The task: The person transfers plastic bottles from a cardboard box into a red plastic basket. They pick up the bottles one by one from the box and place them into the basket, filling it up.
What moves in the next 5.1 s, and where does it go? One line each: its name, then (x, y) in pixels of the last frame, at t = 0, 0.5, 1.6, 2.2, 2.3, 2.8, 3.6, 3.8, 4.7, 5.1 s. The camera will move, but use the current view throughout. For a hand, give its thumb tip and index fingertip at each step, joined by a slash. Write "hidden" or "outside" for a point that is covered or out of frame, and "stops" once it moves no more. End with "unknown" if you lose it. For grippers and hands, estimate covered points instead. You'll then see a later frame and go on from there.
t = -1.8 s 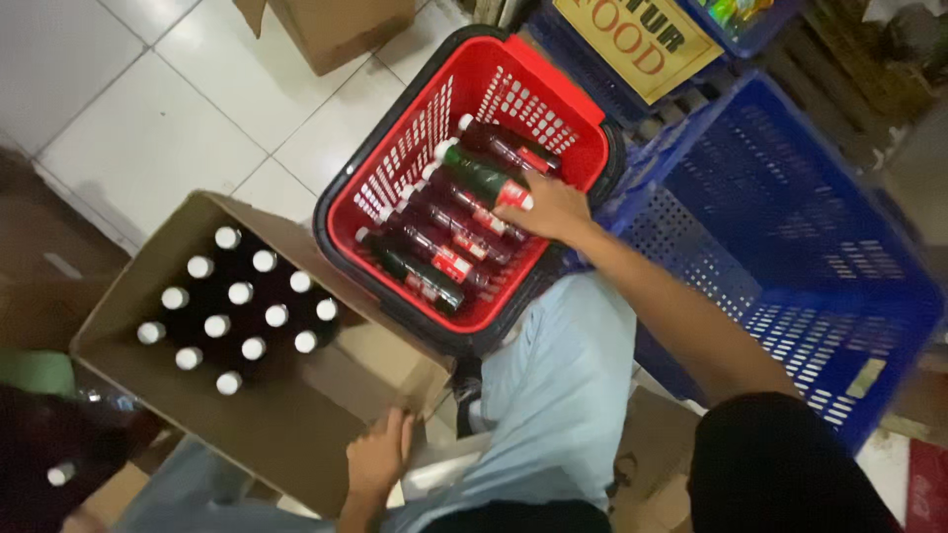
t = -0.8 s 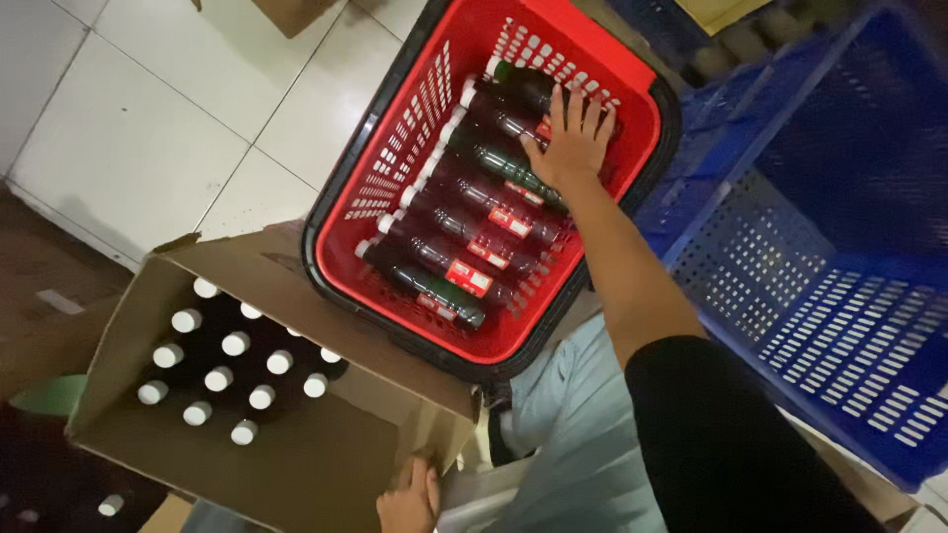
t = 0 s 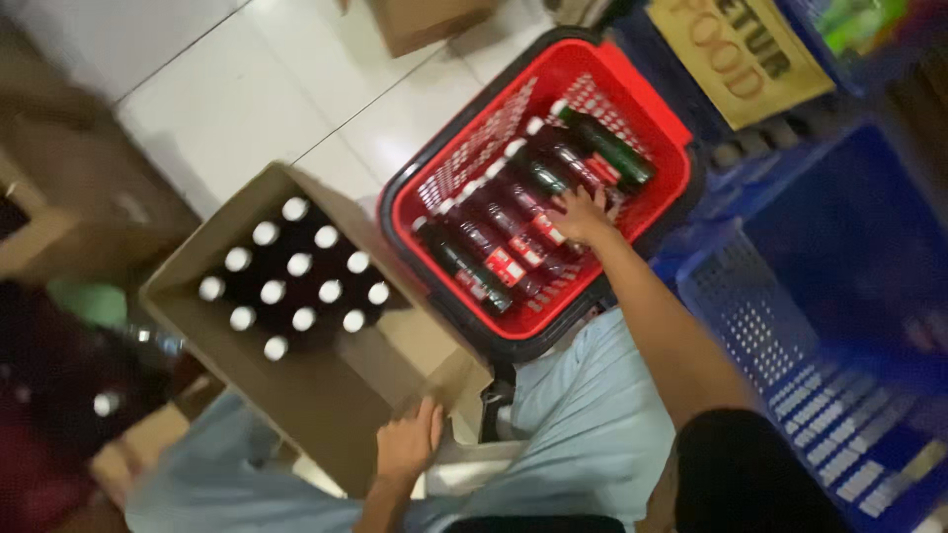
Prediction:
green bottle with red label: (357, 323) (357, 323) (362, 348) (351, 462) (363, 474) (417, 443) (474, 267) (468, 272) (465, 262) (466, 252)
left hand: (440, 418)/(428, 420) (432, 427)/(430, 407) (358, 350)/(346, 335) (263, 440)/(284, 429) (267, 448)/(297, 443) (323, 412)/(344, 395) (428, 433)/(425, 417) (425, 437)/(423, 419) (390, 423)/(387, 407) (341, 355)/(335, 338)
right hand: (545, 218)/(564, 200) (458, 342)/(444, 305) (473, 382)/(453, 327) (435, 387)/(434, 352) (415, 419)/(405, 396) (408, 476)/(400, 478) (469, 316)/(490, 270) (467, 314)/(486, 273) (483, 290)/(489, 266) (472, 315)/(484, 277)

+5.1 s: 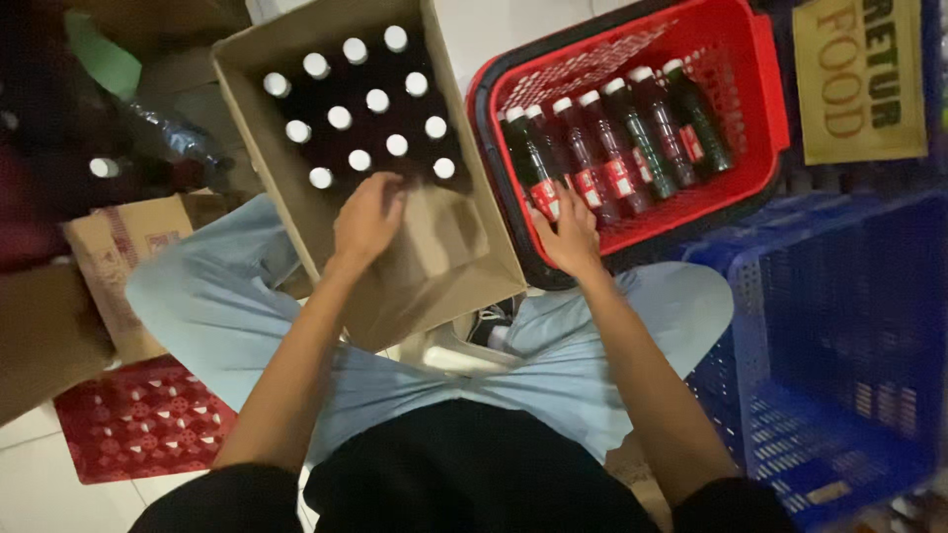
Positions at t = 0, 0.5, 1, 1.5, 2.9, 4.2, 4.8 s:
dark red bottle with red label: (446, 173) (447, 172) (429, 192) (436, 293) (590, 158) (585, 165) (585, 177)
dark red bottle with red label: (323, 182) (323, 182) (323, 182) (323, 182) (323, 182) (348, 197) (450, 330)
left hand: (401, 204)/(398, 185) (452, 192)/(442, 162) (434, 191)/(417, 180) (400, 211)/(410, 212) (331, 195)/(340, 182) (350, 203)/(332, 192) (442, 362)/(418, 325)
right hand: (536, 219)/(558, 190) (513, 245)/(534, 212) (524, 244)/(543, 214) (496, 257)/(474, 242) (589, 183)/(623, 176) (578, 198)/(600, 167) (494, 250)/(462, 235)

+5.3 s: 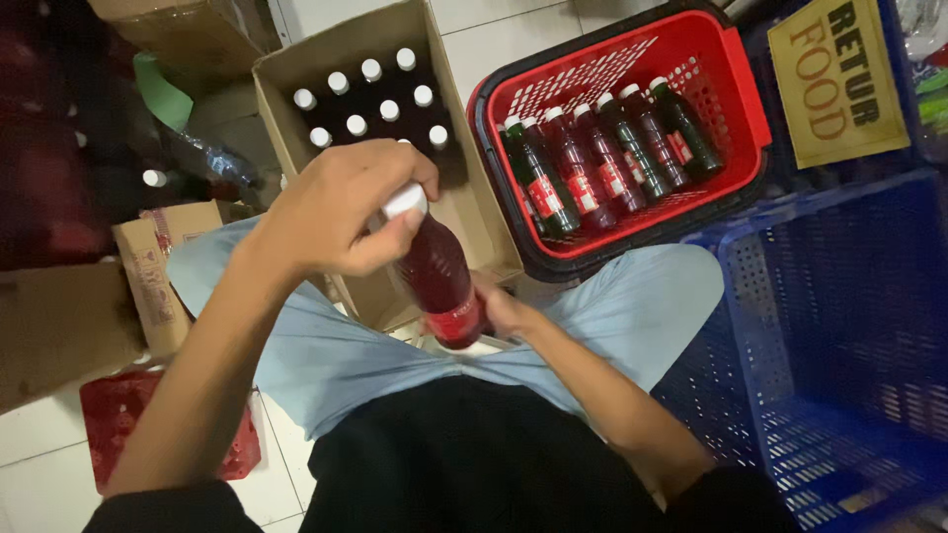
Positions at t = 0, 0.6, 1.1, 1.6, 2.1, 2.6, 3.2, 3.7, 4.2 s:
dark red bottle with red label: (437, 269) (482, 228) (592, 141) (636, 116) (619, 138) (617, 136) (600, 137) (611, 158) (611, 158)
left hand: (422, 220)/(431, 198) (408, 160)/(428, 126) (419, 166)/(415, 148) (408, 163)/(405, 143) (401, 182)/(398, 155) (388, 195)/(391, 166) (383, 176)/(373, 135) (388, 182)/(370, 154) (388, 171)/(376, 157)
right hand: (460, 292)/(432, 292) (510, 262)/(467, 266) (605, 170)/(583, 173) (646, 134)/(648, 140) (629, 153)/(641, 161) (615, 162)/(640, 159) (594, 161)/(626, 158) (612, 194)/(641, 175) (609, 210)/(636, 184)

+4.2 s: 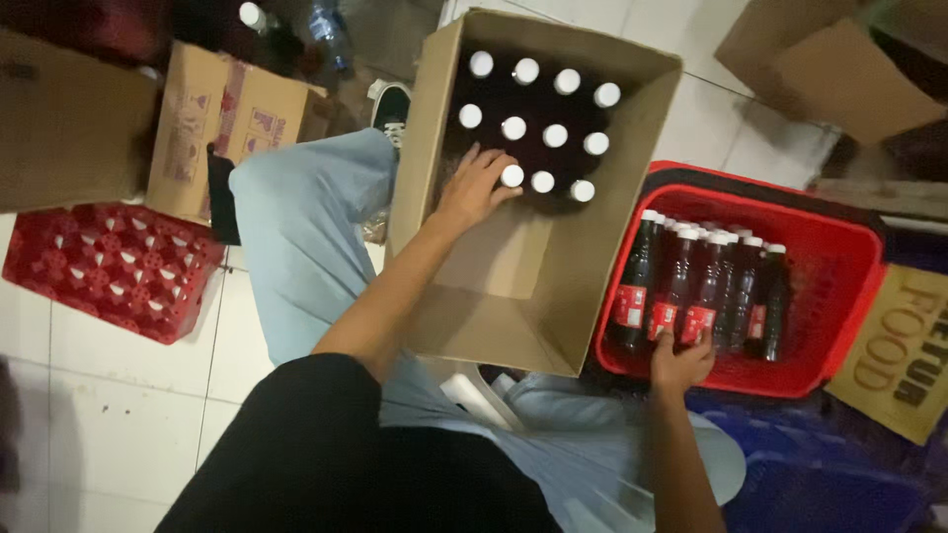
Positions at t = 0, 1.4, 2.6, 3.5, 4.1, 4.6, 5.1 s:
dark red bottle with red label: (511, 179) (565, 422) (724, 412) (757, 312) (742, 299) (741, 312) (741, 312)
left hand: (519, 199)/(515, 173) (642, 391)/(618, 391) (886, 446)/(840, 432) (617, 367)/(640, 332) (605, 343)/(630, 322) (542, 207)/(541, 160) (561, 199)/(559, 171)
right hand: (668, 339)/(709, 336) (680, 353)/(708, 353) (765, 429)/(721, 404) (759, 332)/(781, 336) (734, 319)/(765, 318) (585, 297)/(644, 264) (592, 297)/(645, 260)

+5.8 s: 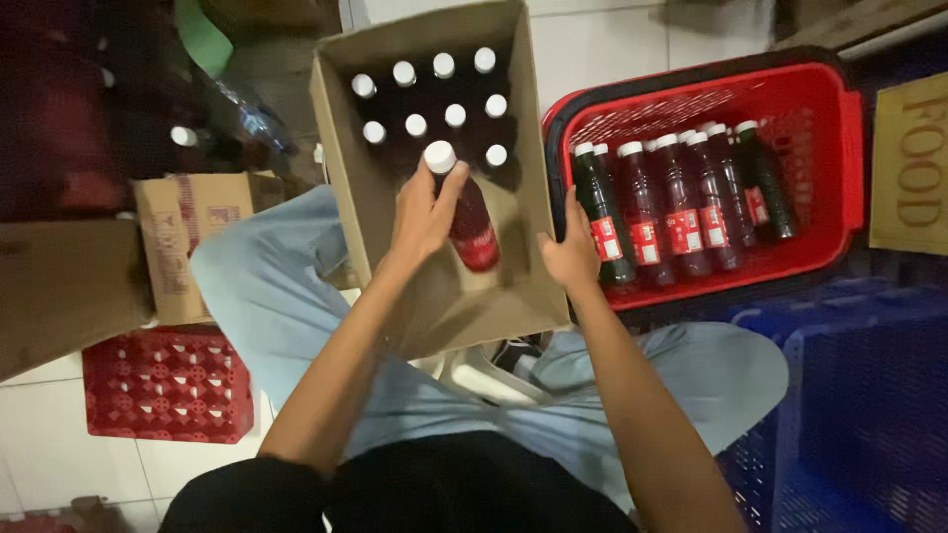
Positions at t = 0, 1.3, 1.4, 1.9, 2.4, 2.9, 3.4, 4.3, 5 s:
dark red bottle with red label: (464, 212) (594, 250) (642, 224) (756, 195) stops
green bottle with red label: (498, 161) (498, 161) (498, 161) (498, 161) (498, 161) (498, 161) (498, 161) (506, 157) (490, 230)
left hand: (461, 175)/(449, 175) (553, 266)/(542, 242) (559, 306)/(554, 260) (527, 355)/(554, 327) (528, 352)/(555, 326) (529, 350)/(556, 325) (534, 351)/(539, 317) (521, 156)/(505, 140) (481, 192)/(472, 187)
right hand: (541, 244)/(572, 194) (590, 314)/(628, 257) (633, 289)/(678, 241) (740, 244)/(792, 209) (737, 222)/(751, 199) (703, 223)/(737, 208) (563, 223)/(581, 205) (544, 233)/(557, 219) (543, 238)/(555, 221)

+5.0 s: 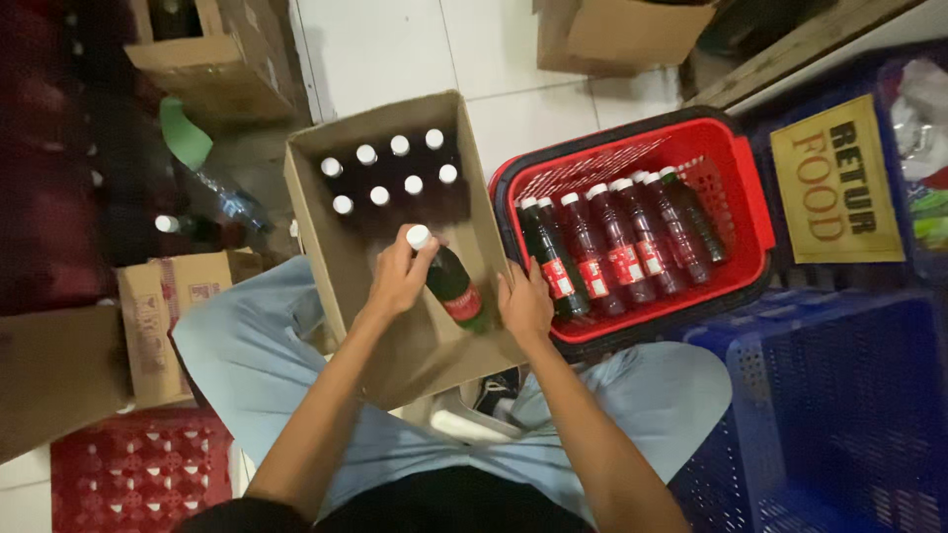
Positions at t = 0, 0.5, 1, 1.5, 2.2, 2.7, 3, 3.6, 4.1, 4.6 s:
green bottle with red label: (447, 280) (456, 381) (490, 372) (624, 274) (733, 229) (728, 216) (728, 219) (713, 200) (713, 200) (695, 193)
left hand: (436, 248)/(429, 245) (443, 287)/(454, 304) (467, 284)/(484, 289) (520, 384)/(510, 344) (507, 379)/(517, 361) (504, 379)/(511, 362) (506, 378)/(516, 361) (516, 379)/(521, 361) (510, 381)/(510, 363) (497, 378)/(501, 363)
right hand: (501, 284)/(510, 268) (494, 315)/(506, 293) (492, 375)/(480, 382) (615, 310)/(623, 276) (713, 256)/(734, 228) (676, 237)/(707, 219) (679, 248)/(704, 225) (518, 270)/(532, 238) (603, 229)/(613, 206) (683, 221)/(725, 205)

